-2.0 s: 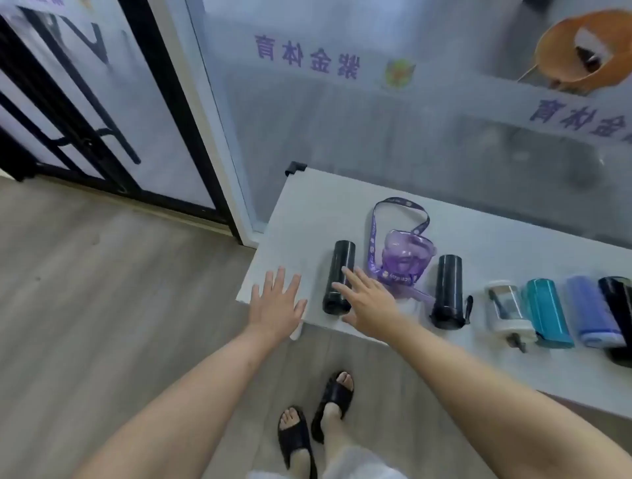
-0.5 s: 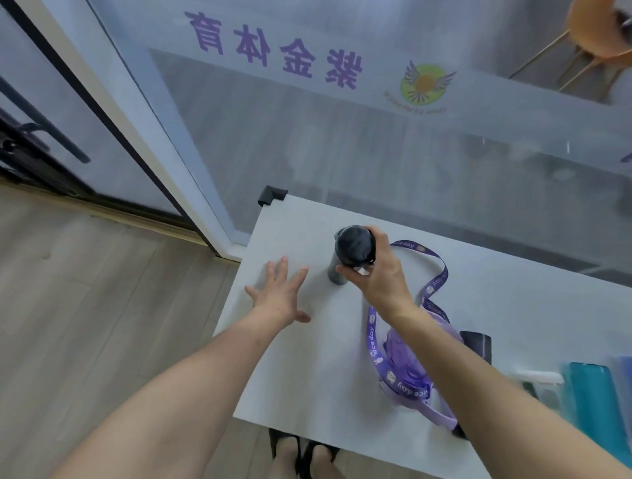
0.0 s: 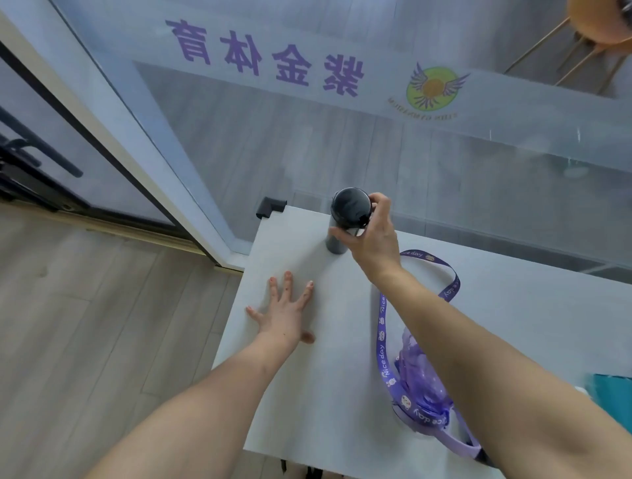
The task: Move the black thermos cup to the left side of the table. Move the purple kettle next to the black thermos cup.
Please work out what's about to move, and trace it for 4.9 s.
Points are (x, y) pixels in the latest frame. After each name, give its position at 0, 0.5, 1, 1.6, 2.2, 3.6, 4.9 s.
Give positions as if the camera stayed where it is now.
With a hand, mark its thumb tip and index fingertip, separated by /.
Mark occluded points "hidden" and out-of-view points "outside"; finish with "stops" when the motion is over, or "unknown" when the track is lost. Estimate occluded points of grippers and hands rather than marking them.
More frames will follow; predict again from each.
black thermos cup: (347, 219) (346, 221) (336, 209) stops
purple kettle with strap: (425, 385) (425, 385) (425, 385) (425, 385) (425, 385) (418, 323) (421, 302)
left hand: (312, 340)/(309, 281) (314, 338)/(310, 281) (313, 337)/(311, 281) (313, 338)/(311, 280) (313, 337)/(310, 279) (352, 360)/(348, 309) (351, 362)/(329, 304)
right hand: (330, 229)/(364, 205) (335, 249)/(350, 226) (326, 238)/(342, 215) (322, 235)/(341, 215) (365, 264)/(372, 246) (442, 291)/(427, 290) (412, 336)/(440, 277)

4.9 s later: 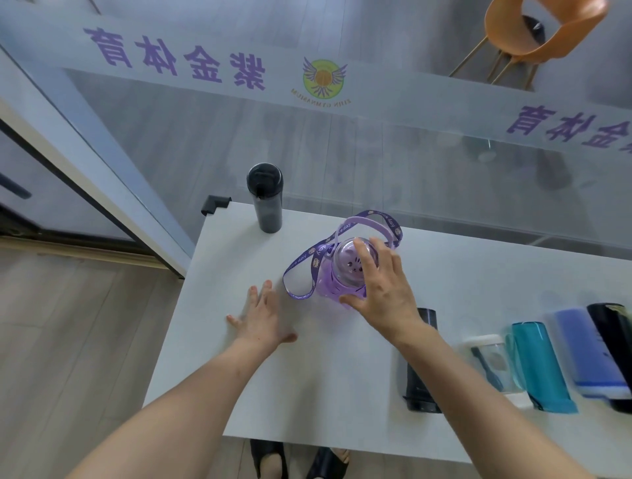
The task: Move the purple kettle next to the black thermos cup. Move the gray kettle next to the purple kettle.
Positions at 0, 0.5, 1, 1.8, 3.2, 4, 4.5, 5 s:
purple kettle with strap: (347, 269) (339, 238) (336, 222) (336, 223) stops
dark gray kettle with wrist loop: (421, 365) (421, 365) (421, 365) (421, 365) (437, 312) (460, 278) (449, 276) (445, 270)
left hand: (295, 337)/(273, 286) (295, 338)/(273, 285) (295, 339)/(273, 285) (294, 338)/(275, 285) (370, 361)/(362, 318) (382, 349)/(372, 298) (382, 348)/(372, 298) (385, 349)/(371, 289)
right hand: (341, 300)/(357, 243) (345, 262)/(348, 212) (343, 245)/(343, 195) (341, 246)/(342, 197) (446, 329)/(448, 298) (425, 300)/(449, 278) (417, 301)/(439, 272) (417, 295)/(433, 275)

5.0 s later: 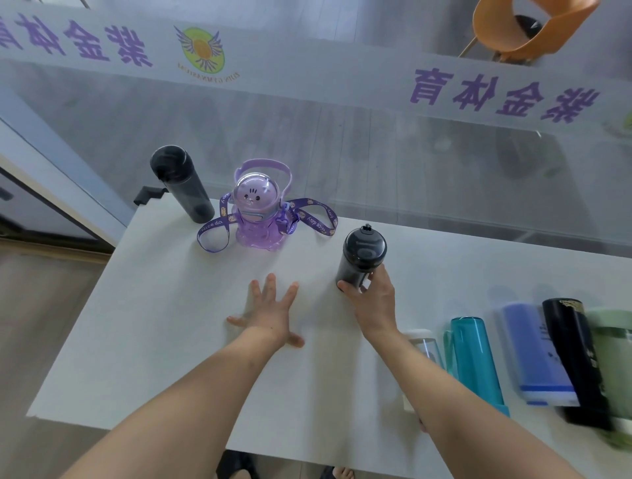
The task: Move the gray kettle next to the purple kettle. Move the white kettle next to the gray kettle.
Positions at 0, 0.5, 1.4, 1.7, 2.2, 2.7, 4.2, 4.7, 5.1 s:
dark gray kettle with wrist loop: (360, 257) (357, 214) (356, 209) stops
white and clear straw kettle: (424, 360) (424, 360) (424, 360) (424, 360) (424, 360) (424, 360) (380, 343) (420, 276) (436, 274)
left hand: (304, 344)/(296, 280) (302, 344)/(297, 280) (302, 344)/(297, 279) (303, 344)/(296, 279) (302, 343)/(296, 279) (301, 343)/(295, 280) (349, 369)/(348, 318) (357, 354)/(350, 312) (379, 346)/(368, 294)
right hand: (339, 286)/(359, 265) (339, 244)/(358, 231) (336, 236)/(356, 223) (336, 237)/(356, 222) (337, 238)/(356, 222) (390, 272)/(393, 255) (396, 328)/(362, 309) (400, 298)/(420, 257) (409, 296)/(437, 257)

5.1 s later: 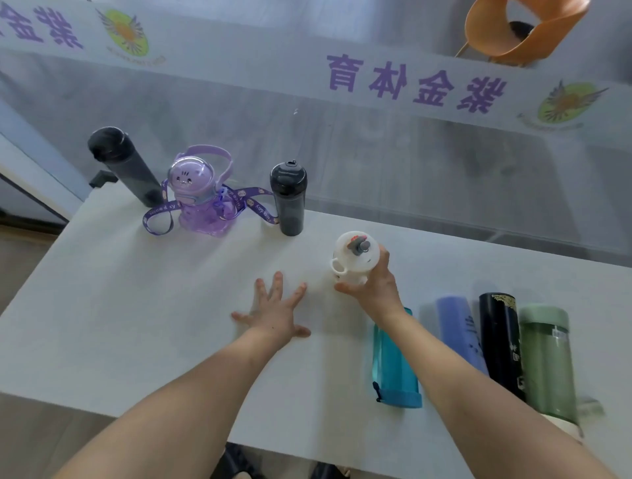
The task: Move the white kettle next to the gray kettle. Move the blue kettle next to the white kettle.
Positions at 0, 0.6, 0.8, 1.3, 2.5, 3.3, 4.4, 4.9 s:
white and clear straw kettle: (354, 260) (351, 254) (352, 258) (352, 240) (354, 215) stops
teal blue kettle: (395, 362) (395, 362) (395, 362) (395, 362) (395, 362) (395, 362) (376, 326) (407, 274)
left hand: (309, 332)/(304, 282) (310, 332)/(305, 281) (310, 332)/(306, 281) (297, 336)/(300, 273) (298, 336)/(300, 273) (298, 336)/(300, 273) (313, 355)/(319, 293) (315, 352)/(318, 292)
right hand: (336, 283)/(368, 246) (331, 277)/(366, 237) (338, 278)/(367, 251) (334, 260)/(362, 235) (336, 230)/(366, 214) (334, 229)/(366, 212) (392, 339)/(378, 300) (388, 298)/(415, 275)

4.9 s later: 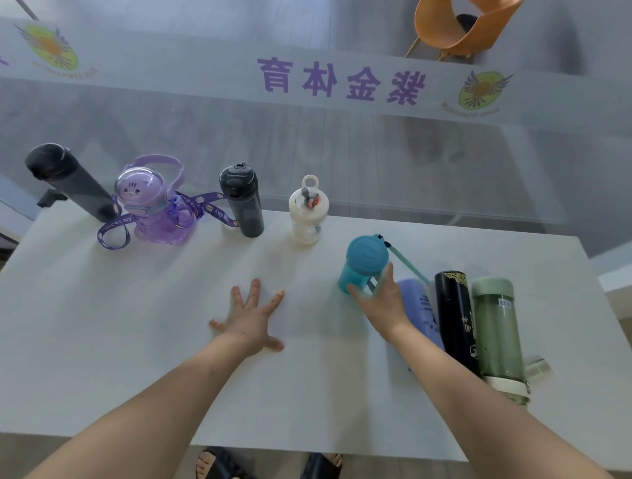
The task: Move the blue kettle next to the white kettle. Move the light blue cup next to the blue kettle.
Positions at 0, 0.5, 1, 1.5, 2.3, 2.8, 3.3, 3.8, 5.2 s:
teal blue kettle: (363, 263) (367, 250) (370, 218) stops
light blue cup: (420, 318) (420, 318) (420, 318) (420, 318) (420, 318) (434, 314) (466, 243) (474, 238) (441, 215)
left hand: (282, 348)/(282, 290) (308, 328)/(303, 274) (307, 327)/(304, 273) (307, 326)/(303, 273) (310, 327)/(310, 284) (332, 348)/(336, 304) (371, 330)/(359, 292) (384, 339)/(375, 287) (387, 340)/(380, 286)
right hand: (346, 287)/(370, 262) (347, 271)/(375, 253) (355, 238)/(375, 226) (356, 232)/(377, 218) (408, 324)/(409, 301) (418, 357)/(402, 333) (443, 228)/(431, 235) (446, 249)/(461, 220) (424, 237)/(445, 204)

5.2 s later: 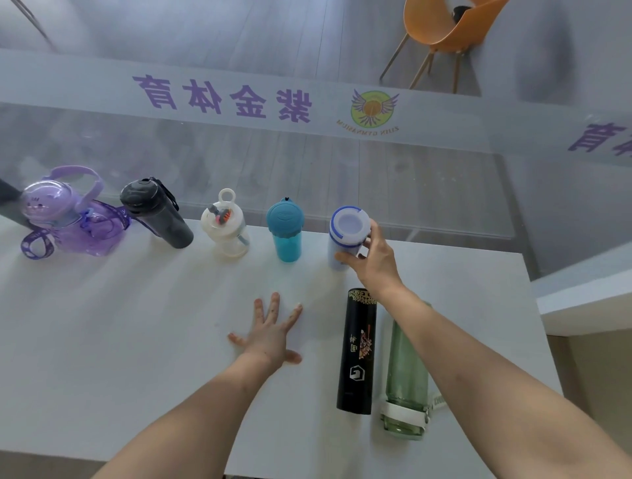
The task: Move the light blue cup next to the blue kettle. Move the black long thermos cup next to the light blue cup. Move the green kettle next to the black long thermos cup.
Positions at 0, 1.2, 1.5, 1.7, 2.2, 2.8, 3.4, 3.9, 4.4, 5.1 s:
long black thermos with gold pattern: (357, 351) (392, 283) (419, 256) (421, 248) stops
green kettle with strap: (408, 375) (408, 375) (408, 375) (408, 375) (408, 375) (408, 375) (422, 374) (488, 312) (529, 294) (511, 291)
left hand: (299, 360)/(300, 303) (333, 346)/(332, 296) (346, 358)/(349, 300) (345, 358)/(349, 300) (345, 357)/(348, 299) (346, 357)/(348, 300) (323, 369)/(339, 333) (372, 358)/(373, 321) (390, 370)/(394, 315) (390, 370)/(394, 315)
right hand: (336, 257)/(362, 222) (389, 305)/(395, 268) (401, 277)/(418, 257) (402, 268)/(420, 248) (403, 262)/(422, 240) (429, 309)/(418, 287) (428, 366)/(399, 355) (467, 342)/(495, 309) (478, 303)/(526, 294) (477, 319)/(501, 295)

